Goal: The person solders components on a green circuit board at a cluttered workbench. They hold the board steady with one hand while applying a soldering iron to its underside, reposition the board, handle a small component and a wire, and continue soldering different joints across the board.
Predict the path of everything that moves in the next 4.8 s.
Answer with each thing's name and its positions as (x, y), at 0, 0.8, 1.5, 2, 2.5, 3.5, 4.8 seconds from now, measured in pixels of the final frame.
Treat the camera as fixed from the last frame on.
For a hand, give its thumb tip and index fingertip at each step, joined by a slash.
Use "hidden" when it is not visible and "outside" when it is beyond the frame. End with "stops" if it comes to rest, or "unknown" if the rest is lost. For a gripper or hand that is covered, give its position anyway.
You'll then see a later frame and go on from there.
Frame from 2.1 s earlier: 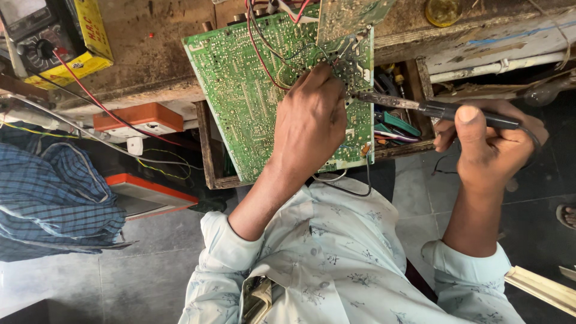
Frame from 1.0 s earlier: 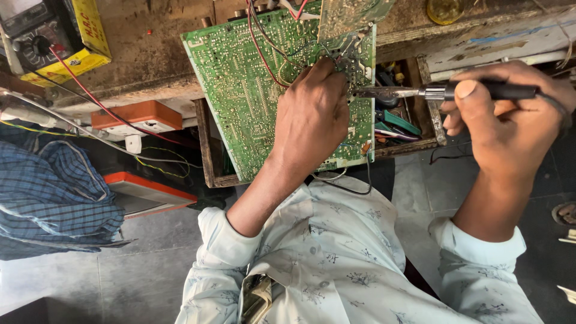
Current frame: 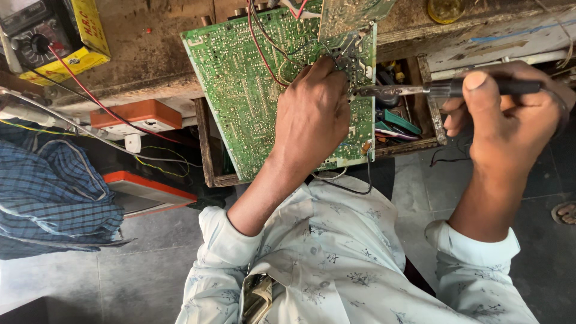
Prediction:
black-handled soldering iron: (441, 89) (438, 101) (436, 101) (456, 103) (466, 107) outside hidden
left hand: (337, 101)/(335, 95) (338, 100)/(336, 95) (338, 100)/(336, 94) (338, 100)/(336, 95) (337, 99)/(335, 94) (253, 161)/(259, 153) (157, 155)/(151, 152)
right hand: (474, 77)/(469, 88) (460, 94)/(459, 95) (461, 93)/(457, 95) (484, 98)/(476, 100) (500, 97)/(488, 108) outside unknown

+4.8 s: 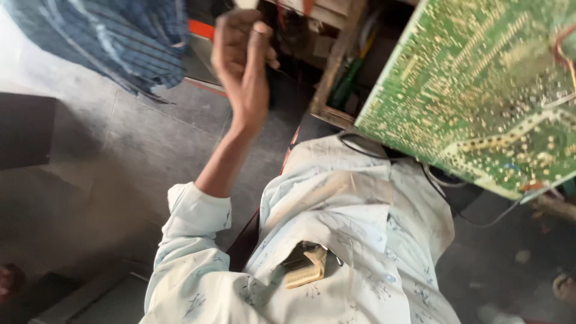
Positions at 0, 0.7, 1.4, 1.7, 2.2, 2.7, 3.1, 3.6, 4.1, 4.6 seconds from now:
multimeter probe with black lead: hidden hidden (333, 186) (355, 187) (436, 218) (532, 255) outside outside outside outside
left hand: (264, 28)/(259, 20) (294, 70)/(292, 72) (297, 125)/(289, 69) (325, 187)/(335, 154) (313, 145)/(303, 130) (307, 203)/(287, 175) (284, 274)/(345, 271) (287, 270)/(317, 243) (273, 266)/(307, 244) (279, 229)/(287, 216)

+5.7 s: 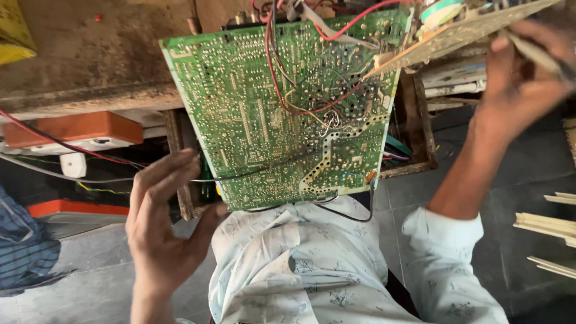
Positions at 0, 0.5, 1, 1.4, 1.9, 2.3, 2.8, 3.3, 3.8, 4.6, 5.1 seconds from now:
multimeter probe with black lead: (538, 56) (425, 122) (415, 124) (412, 128) (409, 131) (407, 134) (408, 137) (407, 133) (407, 128) (407, 125) (411, 123)
left hand: (223, 202)/(191, 168) (208, 161)/(175, 136) (203, 155)/(176, 133) (202, 155)/(180, 134) (199, 155)/(178, 135) (200, 154)/(193, 145) stops
right hand: (502, 43)/(526, 31) (408, 124)/(415, 110) (390, 126)/(397, 114) (386, 129)/(393, 121) (381, 133)/(392, 129) (377, 139)/(389, 139) (382, 148)/(389, 147) (379, 137)/(393, 130) (381, 129)/(395, 122) (384, 126)/(394, 118) (391, 126)/(400, 116)

